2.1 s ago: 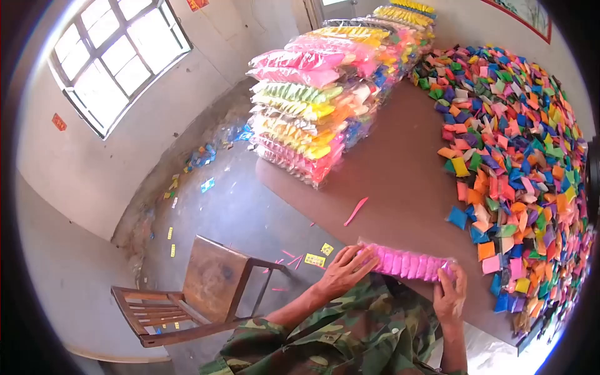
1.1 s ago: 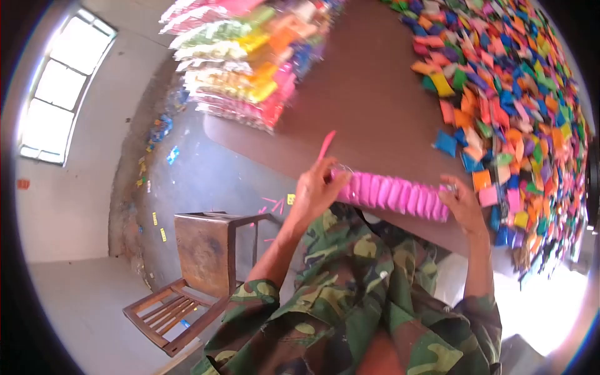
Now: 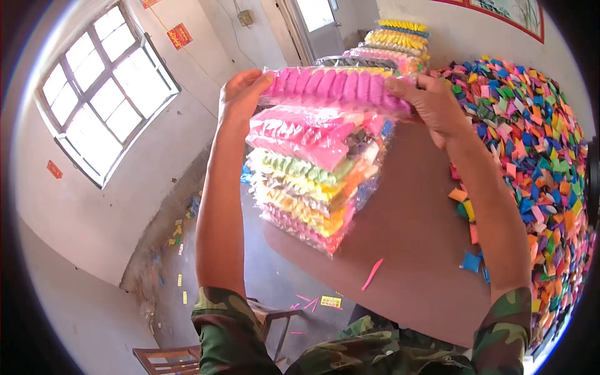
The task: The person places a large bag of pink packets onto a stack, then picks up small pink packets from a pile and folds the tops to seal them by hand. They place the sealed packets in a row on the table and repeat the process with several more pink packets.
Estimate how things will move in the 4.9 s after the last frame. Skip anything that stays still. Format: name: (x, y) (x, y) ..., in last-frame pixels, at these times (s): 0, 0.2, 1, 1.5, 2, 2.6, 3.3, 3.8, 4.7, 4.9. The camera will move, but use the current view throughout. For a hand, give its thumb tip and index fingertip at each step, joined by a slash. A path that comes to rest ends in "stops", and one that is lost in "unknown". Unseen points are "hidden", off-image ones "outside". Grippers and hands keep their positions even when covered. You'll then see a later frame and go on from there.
long clear bag of pink packets: (336, 89) (322, 92) (317, 107) (323, 105) (322, 96) stops
left hand: (270, 76)/(262, 74) (270, 76)/(263, 75) (273, 93)/(272, 97) (296, 93)/(292, 94) (270, 83)/(269, 81) (397, 301)/(396, 295) (435, 308)/(434, 305) stops
right hand: (389, 82)/(391, 90) (362, 76)/(369, 87) (344, 94)/(353, 105) (341, 103)/(345, 105) (392, 122)/(393, 115) (462, 303)/(464, 295) (467, 310)/(473, 302) (468, 311)/(474, 305) (468, 313)/(473, 308) (473, 318)/(479, 312)

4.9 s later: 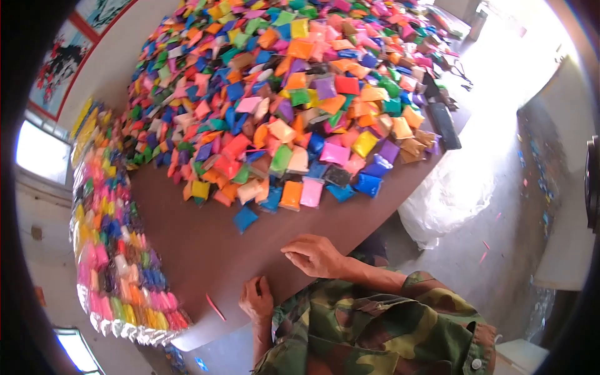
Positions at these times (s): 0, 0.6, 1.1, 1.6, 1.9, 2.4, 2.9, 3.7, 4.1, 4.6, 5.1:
right hand: (292, 255)/(287, 249) (437, 121)/(459, 121) (434, 124)/(455, 126) (434, 124)/(455, 124) (434, 125)/(454, 125) (434, 126)/(455, 122) (434, 126)/(455, 121) (434, 125)/(454, 122) (434, 125)/(454, 123) (435, 125)/(455, 123) (442, 118)/(465, 117)

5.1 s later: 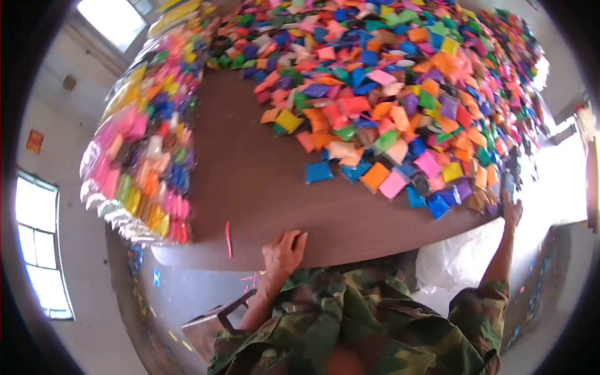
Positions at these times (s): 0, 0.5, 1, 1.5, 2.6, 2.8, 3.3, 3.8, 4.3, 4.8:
small pale peach packet: (341, 150) (341, 150) (341, 150) (343, 152) (334, 196) (330, 197) (341, 212) (335, 208) (335, 202) (332, 201)
left hand: (304, 235)/(299, 235) (303, 235)/(297, 235) (303, 235)/(297, 235) (339, 166)/(337, 146) (324, 198)/(323, 197) (321, 198)/(324, 196) (345, 218)/(340, 207) (332, 207)/(331, 203) (330, 209)/(329, 202) (330, 207)/(328, 208)
right hand: (505, 190)/(520, 201) (460, 184)/(459, 174) (342, 205)/(341, 202) (347, 200)/(350, 202) (357, 196)/(358, 184) (358, 195)/(357, 185) (346, 210)/(346, 197) (340, 216)/(342, 203) (344, 210)/(346, 201) (337, 209)/(342, 198)

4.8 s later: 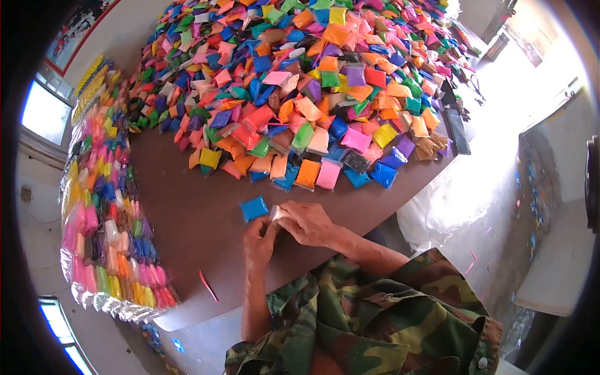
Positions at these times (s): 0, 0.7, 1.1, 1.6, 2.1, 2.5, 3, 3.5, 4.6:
small pale peach packet: (278, 214) (278, 213) (275, 215) (284, 215) (290, 215) (291, 211) (295, 207) (280, 206) (289, 218)
left hand: (276, 222)/(276, 222) (279, 221)/(279, 216) (275, 222)/(274, 218) (281, 220)/(280, 214) (289, 220)/(288, 218) (291, 219)/(290, 217) (295, 222)/(293, 222) (284, 218)/(284, 219) (278, 218)/(281, 216)
right hand: (282, 222)/(282, 210) (284, 218)/(294, 219) (282, 219)/(282, 215) (285, 216)/(284, 211) (291, 208)/(290, 207) (286, 210)/(286, 206) (290, 206)/(291, 200) (283, 213)/(284, 207) (286, 215)/(286, 213)

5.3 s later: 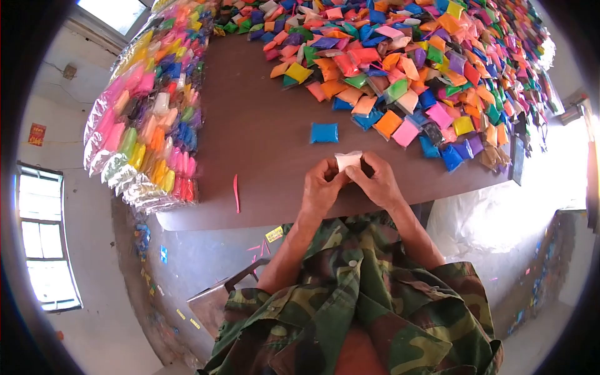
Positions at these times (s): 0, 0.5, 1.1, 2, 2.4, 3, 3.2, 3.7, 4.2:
small pale peach packet: (349, 162) (354, 169) (349, 173) (347, 177) (350, 181) (351, 172) (349, 177) (343, 171) (339, 177)
left hand: (350, 171)/(346, 164) (349, 184)/(348, 181) (340, 173)/(344, 174) (339, 173)/(340, 171) (344, 169)/(343, 171) (352, 160)/(349, 165) (347, 160)/(346, 169) (332, 171)/(335, 174) (334, 172)/(334, 174)
right hand: (350, 168)/(351, 163) (352, 172)/(350, 168) (349, 177)/(351, 174) (347, 177)/(349, 171) (351, 175)/(354, 164) (352, 175)/(352, 172) (352, 177)/(352, 177) (345, 176)/(346, 176) (341, 180)/(343, 174)

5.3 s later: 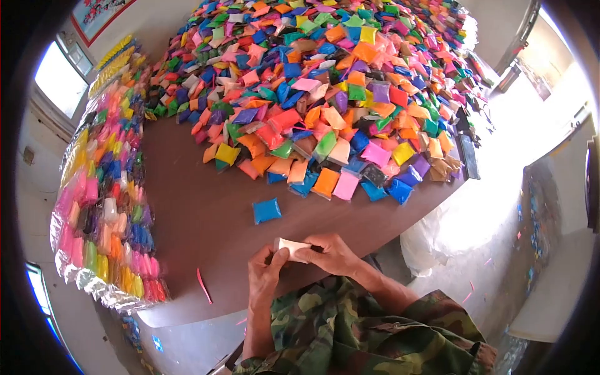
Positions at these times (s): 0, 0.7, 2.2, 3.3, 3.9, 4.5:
small pale peach packet: (293, 249) (291, 254) (322, 43) hidden hidden hidden
small light pink packet: hidden hidden (324, 124) (324, 124) (328, 138) (321, 206)
left hand: (285, 249)/(286, 254) (284, 249)/(286, 249) (269, 243)/(266, 239) (268, 241)/(265, 238) (269, 242)/(265, 238) (304, 216)/(297, 200)
right hand: (298, 253)/(301, 253) (296, 257)/(298, 249) (327, 45)/(332, 36) (348, 90)/(353, 78) (329, 150)/(338, 140) (320, 217)/(322, 201)

